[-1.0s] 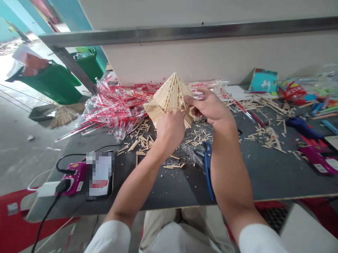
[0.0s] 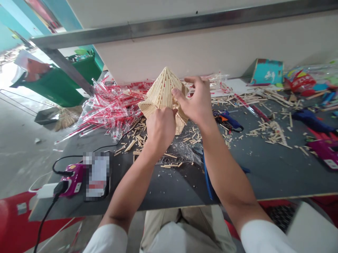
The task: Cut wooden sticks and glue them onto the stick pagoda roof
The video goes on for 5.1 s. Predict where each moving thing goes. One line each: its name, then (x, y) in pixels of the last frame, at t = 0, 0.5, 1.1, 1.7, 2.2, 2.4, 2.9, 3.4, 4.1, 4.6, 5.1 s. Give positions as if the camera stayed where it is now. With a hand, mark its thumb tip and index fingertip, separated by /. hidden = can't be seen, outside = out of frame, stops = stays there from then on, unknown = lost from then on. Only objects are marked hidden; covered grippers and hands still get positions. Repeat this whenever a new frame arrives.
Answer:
blue-handled cutter: (205, 163) (205, 163) (205, 163) (205, 163) (205, 163) (205, 163) (205, 163) (205, 163) (205, 163) (211, 163) (213, 164)
thin wooden stick: hidden hidden (171, 98) (172, 98) (172, 99) (172, 99) (171, 100) (172, 99) (183, 133) (189, 145) (186, 146)
left hand: (175, 110)/(174, 119) (174, 109)/(172, 120) (173, 108)/(179, 112) (172, 109)/(177, 111) (172, 110)/(177, 110) (172, 109)/(176, 110) (172, 110)/(176, 112) (173, 109)/(174, 112) (177, 141)/(180, 147) (184, 154)/(185, 140) (181, 154)/(181, 138)
right hand: (172, 91)/(184, 81) (171, 88)/(179, 81) (170, 89)/(180, 81) (171, 89)/(180, 81) (170, 90)/(179, 81) (170, 91)/(179, 82) (173, 91)/(179, 82) (172, 90)/(179, 81) (206, 90)/(209, 76) (204, 176)/(224, 153) (221, 176)/(225, 160)

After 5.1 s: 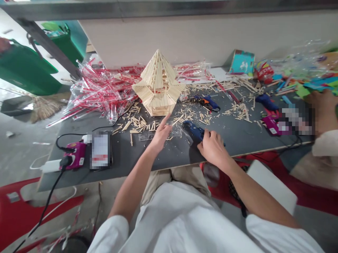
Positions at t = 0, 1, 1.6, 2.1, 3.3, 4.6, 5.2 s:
blue-handled cutter: (196, 134) (182, 135) (178, 134) (179, 135) (180, 144) (181, 140) (181, 135)
thin wooden stick: (176, 122) (173, 125) (170, 127) (171, 129) (174, 138) (172, 139) (169, 139)
left hand: (172, 127)/(172, 115) (174, 127)/(169, 111) (170, 128)/(165, 113) (171, 131)/(162, 119) (169, 142)/(170, 144) (172, 141)/(175, 147) (170, 143)/(173, 150)
right hand: (202, 142)/(205, 132) (187, 142)/(182, 143) (181, 138)/(184, 148) (183, 140)/(185, 152) (186, 148)/(193, 159) (181, 134)/(192, 149) (186, 130)/(194, 145)

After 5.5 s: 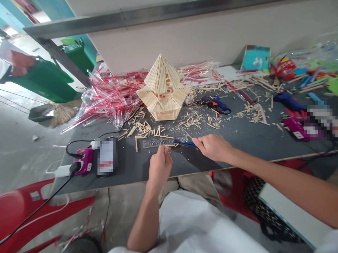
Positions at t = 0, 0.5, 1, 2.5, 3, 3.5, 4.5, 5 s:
blue-handled cutter: (187, 144) (197, 142) stops
blue hot glue gun: (218, 104) (218, 104) (218, 104) (218, 104) (218, 104) (214, 94) (202, 59) (196, 62)
thin wooden stick: (168, 146) hidden hidden hidden hidden hidden (150, 84) (150, 85)
left hand: (167, 150)/(171, 153) (163, 114)/(151, 99) (164, 110)/(157, 100) (182, 117)/(177, 91) (172, 113)/(166, 92) (159, 105)/(153, 88) (154, 96)/(146, 78) (153, 96)/(146, 80)
right hand: (194, 139)/(203, 150) (200, 146)/(205, 137) (201, 144)/(204, 135) (172, 105)/(180, 112) (190, 94)/(195, 91) unknown

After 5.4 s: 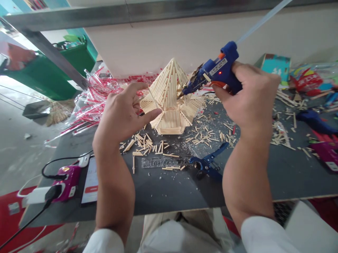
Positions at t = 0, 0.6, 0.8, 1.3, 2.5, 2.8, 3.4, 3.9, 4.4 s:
blue hot glue gun: (218, 70) (219, 70) (221, 67) (226, 59) (215, 77) (214, 76) (216, 73) (233, 60) (249, 75)
right hand: (214, 87)/(217, 69) (214, 86)/(216, 71) (216, 85)/(218, 69) (217, 80)/(226, 59) (212, 91)/(213, 78) (213, 89)/(212, 78) (212, 88)/(215, 71) (213, 85)/(231, 66) (232, 92)/(244, 96)

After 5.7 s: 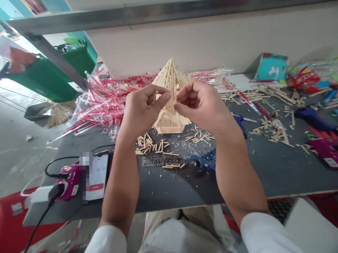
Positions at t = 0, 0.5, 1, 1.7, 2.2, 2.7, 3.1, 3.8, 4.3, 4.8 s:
left hand: (171, 98)/(169, 97) (172, 102)/(167, 108) unknown
right hand: (171, 107)/(180, 100) (170, 113)/(174, 92) (172, 119)/(169, 91) (173, 108)/(174, 82) (175, 106)/(174, 81) (174, 107)/(174, 82) (175, 106)/(174, 83) (175, 103)/(172, 83) (176, 105)/(171, 97) (181, 101)/(176, 97)

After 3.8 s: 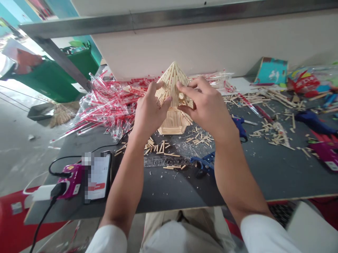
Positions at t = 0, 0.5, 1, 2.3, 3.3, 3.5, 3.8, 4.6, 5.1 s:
left hand: (168, 102)/(166, 88) (168, 102)/(165, 87) (168, 102)/(164, 87) (166, 102)/(164, 86) (165, 102)/(163, 89) (164, 102)/(163, 89) (165, 103)/(164, 89) (148, 87)/(153, 95) (154, 93)/(158, 99)
right hand: (177, 104)/(174, 86) (177, 107)/(173, 99) (183, 103)/(178, 99) (183, 118)/(181, 113) (182, 135)/(189, 134) (178, 131)/(182, 129) (181, 134)/(184, 129) (179, 129)/(178, 125) (180, 130)/(179, 124)

